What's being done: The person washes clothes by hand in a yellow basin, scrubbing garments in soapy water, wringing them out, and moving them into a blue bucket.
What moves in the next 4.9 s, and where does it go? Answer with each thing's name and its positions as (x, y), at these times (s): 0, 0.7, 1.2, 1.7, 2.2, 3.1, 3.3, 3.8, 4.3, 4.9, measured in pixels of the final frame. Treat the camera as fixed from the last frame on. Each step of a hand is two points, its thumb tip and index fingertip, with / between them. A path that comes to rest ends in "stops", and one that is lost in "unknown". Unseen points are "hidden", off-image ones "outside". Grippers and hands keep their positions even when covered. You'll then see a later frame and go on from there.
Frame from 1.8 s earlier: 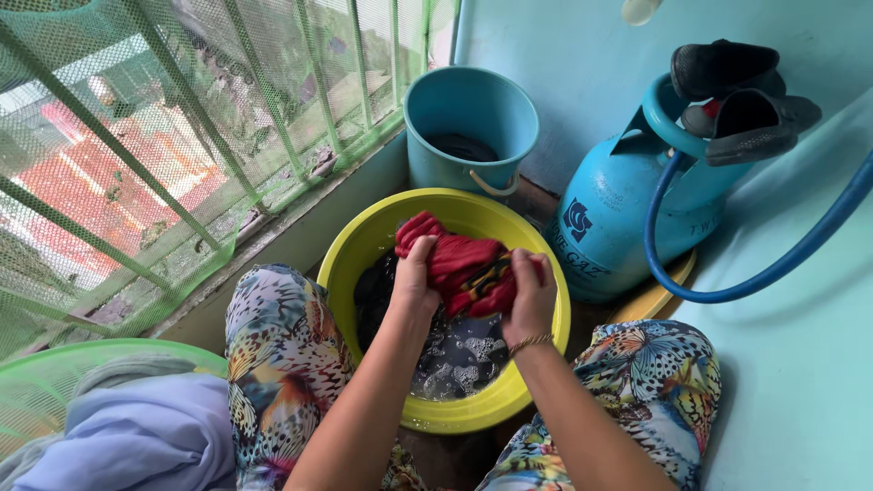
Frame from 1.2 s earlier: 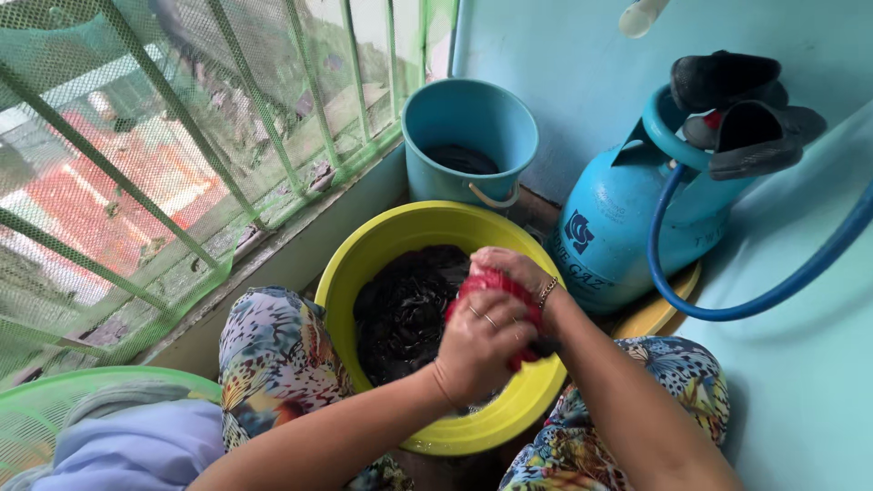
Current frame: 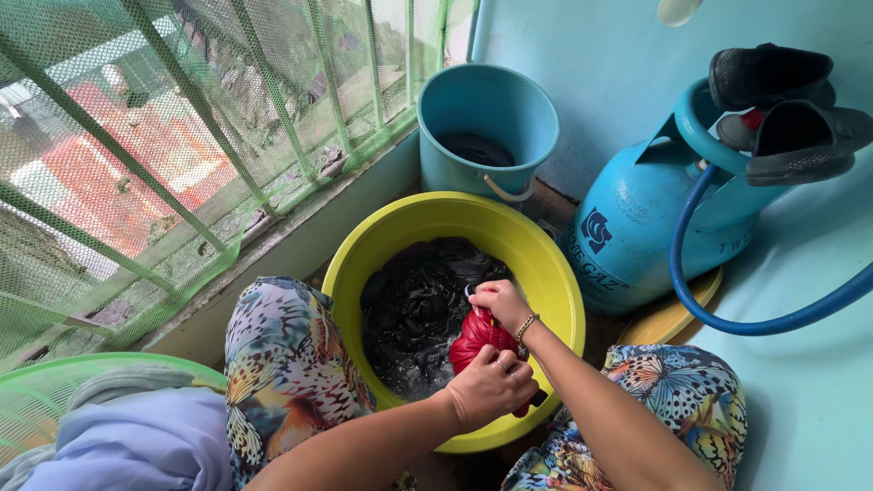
red garment with yellow letter: (483, 345) (483, 342) (485, 341) (489, 337) (474, 307) (478, 142) stops
small black garment: hidden hidden hidden hidden hidden hidden hidden hidden (474, 325) (465, 266)
left hand: (515, 396)/(524, 387) (510, 394)/(522, 383) (505, 389)/(515, 379) (507, 386)/(516, 370) (457, 276)/(449, 269) (464, 347)/(461, 348) (449, 389)/(450, 384) (454, 372)/(456, 363) (484, 324)/(485, 308) (432, 252)/(425, 241)
right hand: (473, 297)/(484, 308) (479, 297)/(484, 307) (486, 297)/(490, 310) (495, 297)/(496, 307) (508, 270)/(504, 262) (485, 320)/(487, 309) (471, 366)/(471, 358) (482, 390)/(479, 370) (482, 288)/(483, 286) (504, 296)/(513, 266)

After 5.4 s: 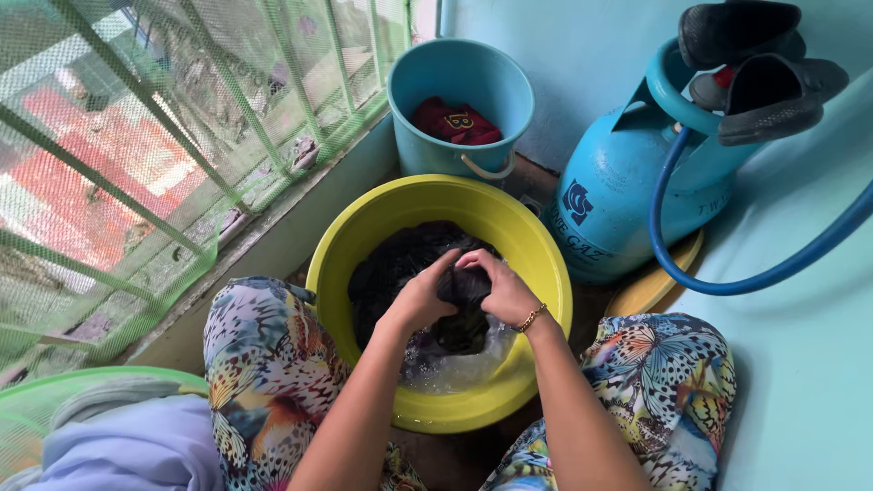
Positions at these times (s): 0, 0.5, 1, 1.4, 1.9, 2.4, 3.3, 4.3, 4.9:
small black garment: (464, 297) (461, 341) (458, 266) (455, 278) (477, 252) (548, 269) (515, 326) (495, 63) (477, 116)
left hand: (453, 315)/(449, 265) (445, 337)/(432, 329) (423, 241)/(418, 244) (423, 246)/(458, 256) (436, 218)/(463, 223) (545, 289)/(538, 275) (515, 356)/(518, 343) (454, 44)/(423, 58) (434, 303)/(428, 293)
right hand: (485, 300)/(465, 267) (494, 332)/(487, 295) (486, 288)/(486, 268) (475, 281)/(474, 258) (502, 244)/(502, 229) (480, 234)/(476, 247) (451, 311)/(452, 313) (543, 84)/(533, 92) (454, 331)/(467, 325)

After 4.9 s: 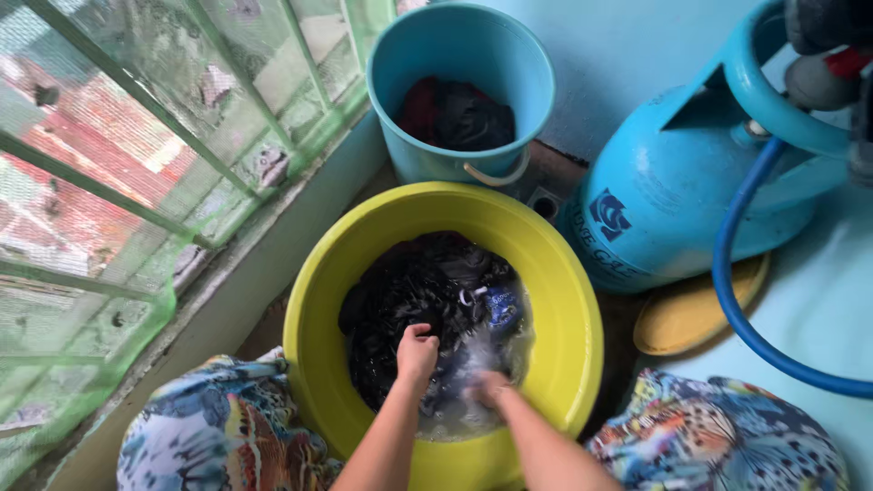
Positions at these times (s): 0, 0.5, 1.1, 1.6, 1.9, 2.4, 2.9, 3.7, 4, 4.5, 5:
blue patterned garment: (501, 307) (476, 342) (454, 366) (485, 281) (466, 310) (462, 344) (495, 305) hidden hidden (494, 316) (461, 109)
left hand: (434, 343)/(426, 329) (473, 349)/(454, 346) (450, 401)/(445, 386) (487, 295)/(488, 280) (424, 283)/(441, 300) (429, 277)/(456, 287) (540, 318)/(510, 303) (552, 460)/(553, 445) (538, 458)/(543, 445) (480, 271)/(455, 261) (441, 125)/(385, 102)
right hand: (460, 371)/(474, 360) (486, 305)/(489, 300) (457, 365)/(463, 359) (483, 332)/(486, 281) (487, 307)/(491, 269) (470, 400)/(476, 303) (537, 263)/(506, 265) (471, 395)/(477, 396) (467, 387)/(472, 389) (532, 268)/(493, 271) (507, 213)/(504, 213)

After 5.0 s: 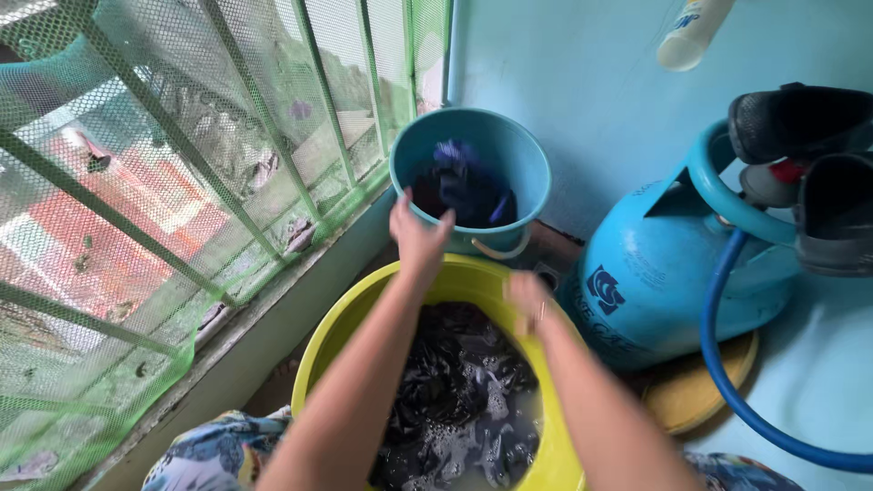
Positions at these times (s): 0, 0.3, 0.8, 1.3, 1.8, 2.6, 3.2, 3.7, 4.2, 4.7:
small gray garment: hidden (503, 469) (480, 385) (483, 398) (504, 378) (491, 393) (463, 247) (451, 216) stops
large charcoal-black garment: hidden hidden hidden hidden hidden hidden hidden hidden (445, 448) (462, 414)
left hand: (450, 216)/(403, 195) (438, 404)/(411, 384) (458, 407)/(459, 378) (471, 424)/(471, 391) (463, 351)/(471, 357) (507, 394)/(492, 395) (436, 217)/(453, 220) (438, 388)/(423, 379) (427, 444)/(431, 426) (449, 436)/(439, 378)
right hand: (507, 292)/(504, 292) (470, 470)/(484, 453) (505, 362)/(498, 353) (512, 355)/(506, 348) (489, 352)/(489, 363) (485, 353)/(468, 362) (504, 240)/(501, 227) (463, 467)/(463, 432) (459, 458)/(457, 455) (471, 393)/(462, 388)

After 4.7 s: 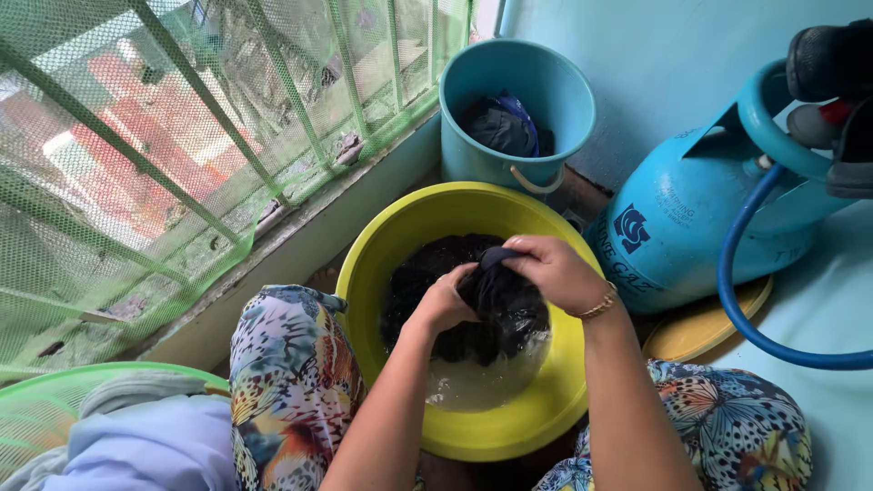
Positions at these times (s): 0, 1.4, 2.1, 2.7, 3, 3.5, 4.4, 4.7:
large charcoal-black garment: (494, 293) (544, 261) (492, 322) (496, 281) (491, 301) (494, 291) (504, 283) (502, 269)
left hand: (476, 319)/(472, 273) (462, 258)/(460, 241) (496, 292)/(496, 279) (441, 261)/(445, 284) (454, 259)/(479, 272) (457, 258)/(478, 258) (453, 253)/(484, 244) (463, 237)/(465, 237)
right hand: (509, 262)/(501, 260) (622, 206)/(638, 190) (517, 320)/(518, 282) (535, 261)/(522, 251) (521, 286)/(508, 268) (530, 284)/(519, 262) (586, 293)/(554, 255) (550, 231)/(534, 225)

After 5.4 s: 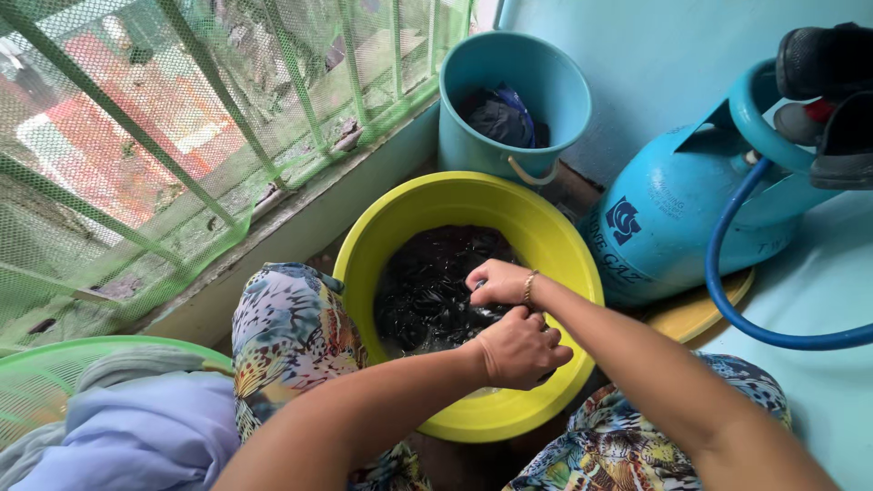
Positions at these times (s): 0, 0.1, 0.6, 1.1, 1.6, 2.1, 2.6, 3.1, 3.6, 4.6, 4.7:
large charcoal-black garment: (511, 314) (509, 316) (479, 324) (478, 336) (516, 204) (496, 115) stops
long black garment: hidden hidden hidden hidden hidden (470, 308) (461, 314) (514, 268) (484, 170) (503, 268) (500, 273)
left hand: (546, 369)/(554, 355) (538, 369)/(544, 356) (528, 374)/(540, 353) (521, 374)/(525, 357) (477, 149)/(486, 158) (448, 142)/(437, 139) (443, 325)/(446, 311) (505, 259)/(498, 239) (462, 104)/(467, 105) (480, 247)/(489, 249) (484, 250)/(492, 253)
right hand: (476, 303)/(485, 296) (474, 307)/(482, 301) (461, 320)/(466, 315) (461, 321)/(464, 316) (552, 193)/(536, 190) (529, 215)/(530, 217) (477, 322)/(503, 314) (530, 263)/(539, 234) (491, 288)/(486, 276) (555, 239)/(546, 234) (548, 249)/(521, 240)

